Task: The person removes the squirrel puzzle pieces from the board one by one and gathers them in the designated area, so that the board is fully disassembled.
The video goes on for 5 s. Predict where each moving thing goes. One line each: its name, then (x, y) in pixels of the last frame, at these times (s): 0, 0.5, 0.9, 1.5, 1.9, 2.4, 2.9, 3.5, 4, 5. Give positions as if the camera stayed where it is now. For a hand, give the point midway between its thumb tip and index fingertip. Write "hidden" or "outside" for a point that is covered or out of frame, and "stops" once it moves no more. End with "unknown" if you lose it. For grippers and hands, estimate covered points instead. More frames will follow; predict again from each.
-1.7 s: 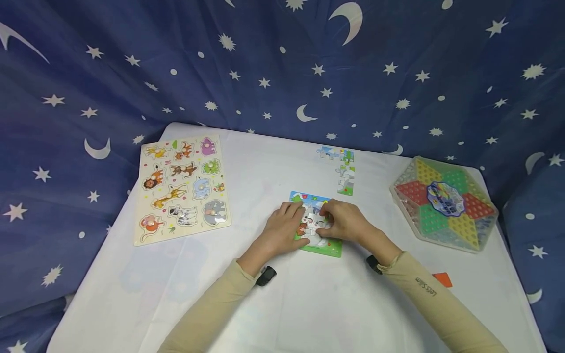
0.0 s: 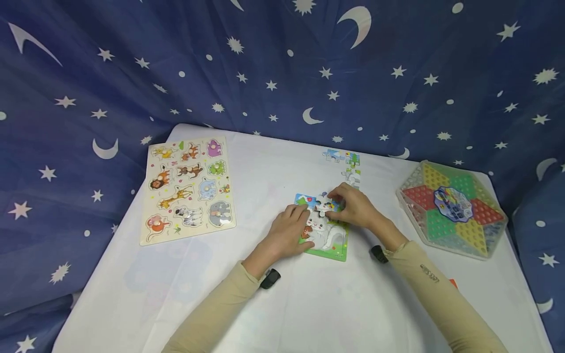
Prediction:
squirrel face center puzzle piece: (324, 205) (327, 191) (329, 182) (331, 175) stops
right hand: (326, 207) (329, 194) (333, 184) (334, 176) (334, 175) (335, 173) (335, 174) (330, 188) (321, 225) (316, 244)

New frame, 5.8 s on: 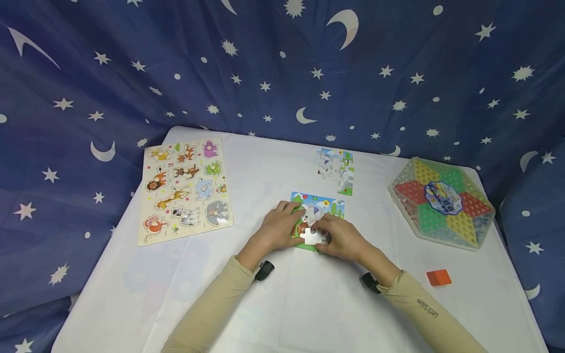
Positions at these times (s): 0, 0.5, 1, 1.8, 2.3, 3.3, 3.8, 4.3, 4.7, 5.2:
white squirrel body puzzle piece: (313, 235) (317, 228) (321, 212) (321, 189) (323, 185) stops
right hand: (312, 239) (318, 230) (322, 214) (322, 191) (324, 187) (317, 196) (307, 213) stops

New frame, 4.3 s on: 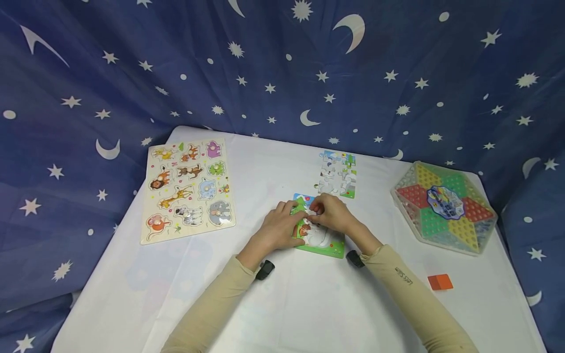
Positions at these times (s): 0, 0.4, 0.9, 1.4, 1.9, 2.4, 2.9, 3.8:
treetop and sky corner puzzle piece: (303, 205) (303, 204) (304, 204) (306, 202) (306, 202) (310, 196) (313, 178) (313, 153)
right hand: (309, 216) (310, 215) (311, 213) (312, 211) (312, 211) (316, 203) (318, 184) (317, 159)

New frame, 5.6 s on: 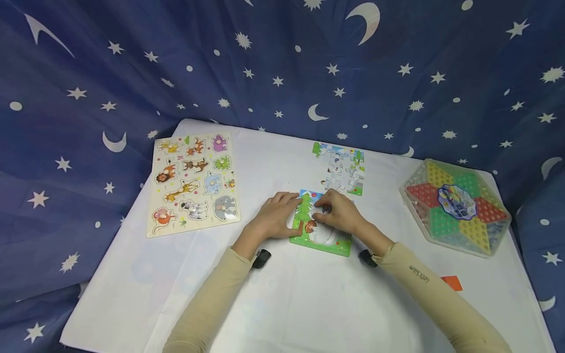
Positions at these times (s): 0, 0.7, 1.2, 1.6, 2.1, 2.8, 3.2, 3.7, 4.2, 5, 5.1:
green tree edge puzzle piece: (305, 213) (307, 214) (307, 214) (308, 214) (309, 209) (316, 194) (315, 182) (316, 172) (317, 165) stops
right hand: (313, 213) (310, 219) (309, 219) (310, 219) (312, 214) (318, 197) (317, 185) (317, 176) (318, 168) stops

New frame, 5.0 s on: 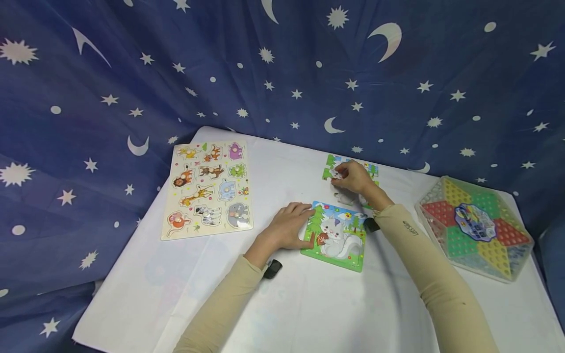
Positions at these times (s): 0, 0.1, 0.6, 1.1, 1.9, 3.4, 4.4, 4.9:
right hand: (333, 177) (333, 177) (336, 177) (342, 181) (338, 204) (321, 240) (318, 241) (316, 243)

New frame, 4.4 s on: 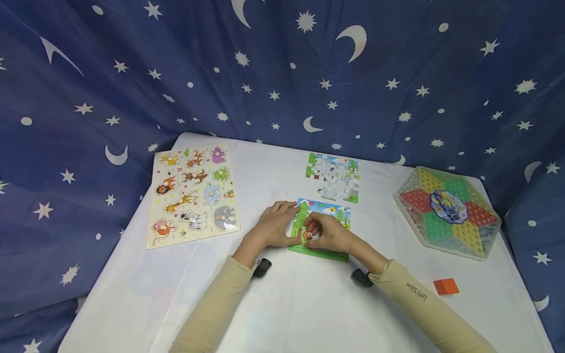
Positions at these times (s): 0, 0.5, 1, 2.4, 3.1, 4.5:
trunk and acorn corner puzzle piece: (306, 234) (306, 236) (310, 229) (313, 188) stops
right hand: (303, 237) (302, 239) (308, 229) (312, 189) stops

